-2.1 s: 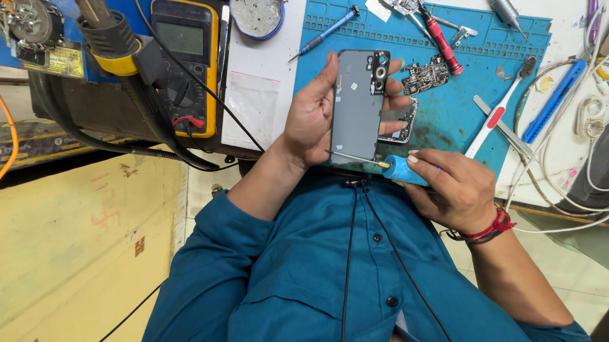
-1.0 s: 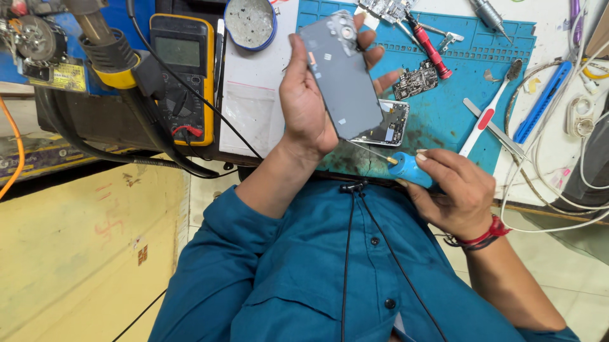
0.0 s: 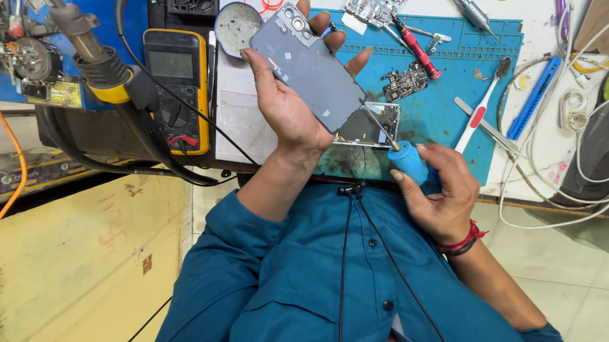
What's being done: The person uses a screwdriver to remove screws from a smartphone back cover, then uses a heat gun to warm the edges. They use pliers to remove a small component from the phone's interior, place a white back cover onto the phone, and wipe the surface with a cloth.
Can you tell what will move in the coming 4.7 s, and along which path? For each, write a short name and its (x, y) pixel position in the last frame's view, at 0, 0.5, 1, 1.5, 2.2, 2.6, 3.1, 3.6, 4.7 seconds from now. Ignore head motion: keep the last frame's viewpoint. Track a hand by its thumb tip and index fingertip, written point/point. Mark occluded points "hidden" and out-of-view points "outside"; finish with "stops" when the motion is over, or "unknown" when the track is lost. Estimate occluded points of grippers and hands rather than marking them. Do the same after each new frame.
grey phone back cover: (307, 68) (307, 68) (307, 68) (307, 67) (345, 106) (348, 108) (347, 100) (346, 96) (347, 88)
blue rotary tool with thin metal rod: (412, 165) (402, 171) (396, 176) (389, 182) (442, 156) (439, 163) (429, 173) (431, 171) (436, 176)
left hand: (244, 52)/(302, 11) (245, 54)/(301, 12) (243, 54)/(300, 11) (236, 62)/(296, 13) (351, 78)/(363, 74) (356, 81)/(369, 74) (354, 72)/(366, 70) (351, 68)/(364, 67) (351, 56)/(364, 59)
right hand: (398, 172)/(421, 149) (386, 180)/(410, 156) (382, 184)/(404, 161) (376, 192)/(394, 167) (428, 161)/(447, 140) (426, 167)/(444, 149) (422, 178)/(434, 157) (424, 174)/(436, 155) (427, 180)/(442, 160)

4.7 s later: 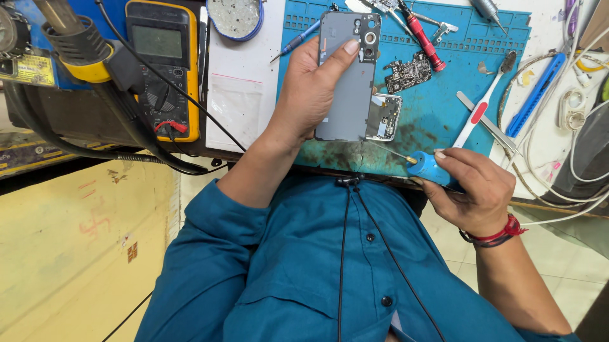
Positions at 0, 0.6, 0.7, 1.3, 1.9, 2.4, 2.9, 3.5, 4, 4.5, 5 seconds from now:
grey phone back cover: (347, 77) (360, 116) (361, 119) (361, 130) (361, 130) (363, 129) (368, 125) (378, 111) stops
blue rotary tool with thin metal rod: (432, 171) (471, 143) (473, 140) (469, 146) (466, 148) (465, 148) (471, 144) (433, 138) (425, 139) (418, 142) (408, 148)
left hand: (353, 43)/(366, 48) (373, 96)/(380, 94) (376, 99)/(384, 97) (377, 109)/(383, 108) (379, 107)/(386, 107) (379, 108)/(386, 108) (382, 102)/(392, 100) (381, 95)/(403, 62) (380, 96)/(400, 55) (380, 89)/(394, 50) (380, 89)/(393, 50)
right hand: (423, 176)/(439, 156) (454, 148)/(490, 127) (456, 145)/(493, 125) (453, 152)/(485, 131) (452, 155)/(481, 133) (448, 156)/(478, 134) (450, 148)/(482, 133) (417, 140)/(444, 120) (408, 142)/(438, 123) (401, 148)/(432, 127) (392, 154)/(423, 131)

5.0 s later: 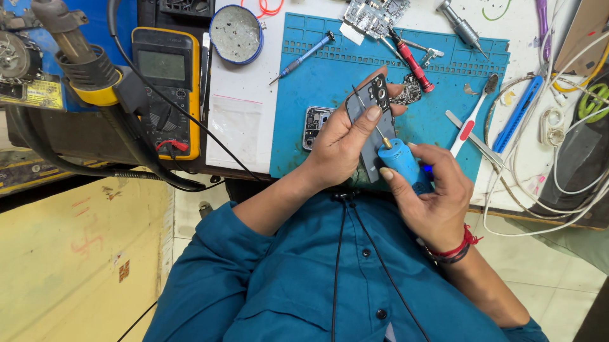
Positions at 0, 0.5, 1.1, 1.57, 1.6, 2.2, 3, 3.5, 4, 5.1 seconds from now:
grey phone back cover: (372, 128) (373, 130) (361, 130) (359, 129) (359, 129) (363, 132) (330, 98) (325, 92) (336, 77) (389, 77)
blue rotary tool with thin metal rod: (402, 163) (396, 167) (392, 171) (387, 172) (387, 172) (393, 168) (392, 193) (402, 188) (484, 117) (486, 121)
left hand: (374, 109)/(385, 72) (380, 113)/(387, 74) (313, 90)/(386, 66) (311, 86)/(382, 67) (312, 86)/(382, 67) (316, 89)/(385, 68) (246, 59)/(334, 25) (241, 52)/(321, 19) (268, 35)/outside (364, 26)/(410, 15)
right hand: (387, 169)/(415, 148) (382, 174)/(408, 152) (379, 179)/(405, 156) (372, 181)/(400, 156) (372, 181)/(399, 156) (376, 175)/(405, 151) (377, 201)/(400, 180) (390, 193)/(415, 176) (466, 117)/(498, 106) (411, 97)/(390, 101)

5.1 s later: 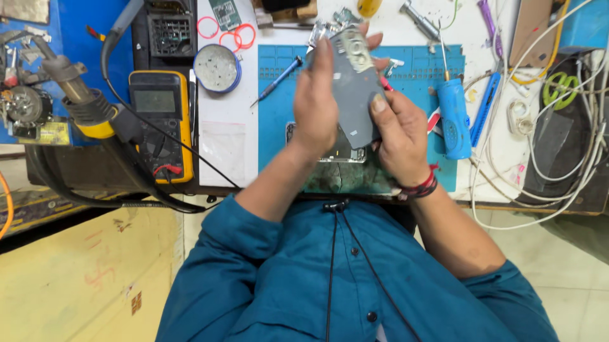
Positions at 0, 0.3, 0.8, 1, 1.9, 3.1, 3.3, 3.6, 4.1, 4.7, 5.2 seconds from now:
grey phone back cover: (354, 87) (395, 71) (398, 90) (421, 67) (417, 71) stops
yellow glue tube: hidden hidden hidden hidden hidden hidden hidden (403, 169) (356, 189) (384, 174) (356, 190)
left hand: (323, 46)/(366, 32) (388, 125)/(395, 111) (294, 109)/(317, 95) (320, 142)/(316, 121) (334, 175)/(332, 124) (333, 176)/(326, 129) (330, 165)/(321, 140) (387, 202)/(388, 156) (366, 186)/(374, 180) (341, 184)/(351, 160) (290, 172)/(306, 166)
right hand: (380, 103)/(363, 109) (415, 93)/(394, 98) (419, 108)/(402, 122) (438, 80)/(432, 83) (404, 210)/(418, 191) (581, 113)/(581, 105) (562, 134)/(563, 124) (413, 200)/(416, 192) (355, 215)/(364, 173) (387, 181)/(382, 166) (359, 194)/(366, 181)

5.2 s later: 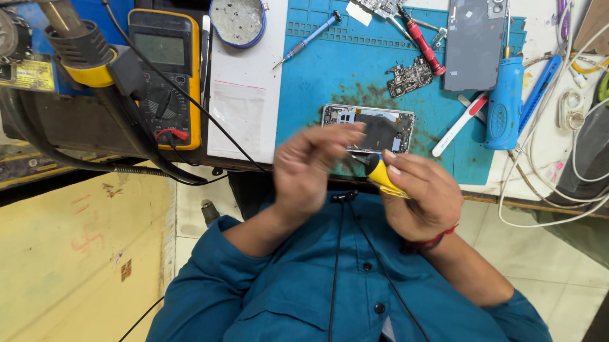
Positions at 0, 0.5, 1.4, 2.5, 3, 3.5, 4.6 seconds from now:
yellow glue tube: (383, 176) (367, 107) (369, 102) (432, 146) (449, 134) (351, 108) (339, 132)
left hand: (317, 150)/(335, 145) (371, 179)/(365, 171) (365, 176)/(363, 169) (373, 175)/(357, 173) (375, 172)/(364, 167) (337, 152)/(306, 132) (335, 149)/(318, 128)
right hand: (385, 181)/(396, 167) (364, 116)/(368, 98) (375, 106)/(374, 100) (430, 150)/(437, 150) (438, 139)/(442, 129) (354, 113)/(350, 102) (344, 139)/(337, 127)

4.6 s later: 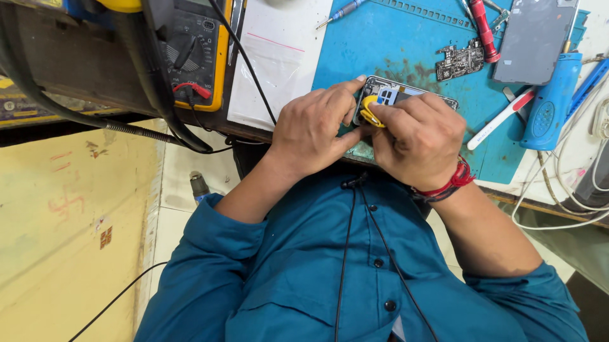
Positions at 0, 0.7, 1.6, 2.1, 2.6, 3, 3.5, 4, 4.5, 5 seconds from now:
yellow glue tube: (372, 113) (375, 135) (432, 148) (455, 150) (476, 119) (485, 99) (465, 144) (412, 155) stops
small black glue cap with pin: hidden hidden hidden hidden hidden hidden hidden (361, 120) (371, 127) (371, 129)
left hand: (360, 132)/(349, 106) (352, 134)/(342, 118) (373, 150)/(369, 152) (371, 147)/(370, 150) (377, 148)/(372, 151) (380, 149)/(373, 152) (380, 150)/(374, 154) (346, 103)/(369, 112) (355, 109)/(376, 125) (355, 112)/(377, 128)
right hand: (375, 122)/(372, 107) (384, 144)/(377, 133) (435, 154)/(435, 144) (458, 154)/(459, 148) (476, 120)/(476, 113) (485, 98)/(488, 99) (463, 144)/(473, 146) (407, 164)/(411, 148) stops

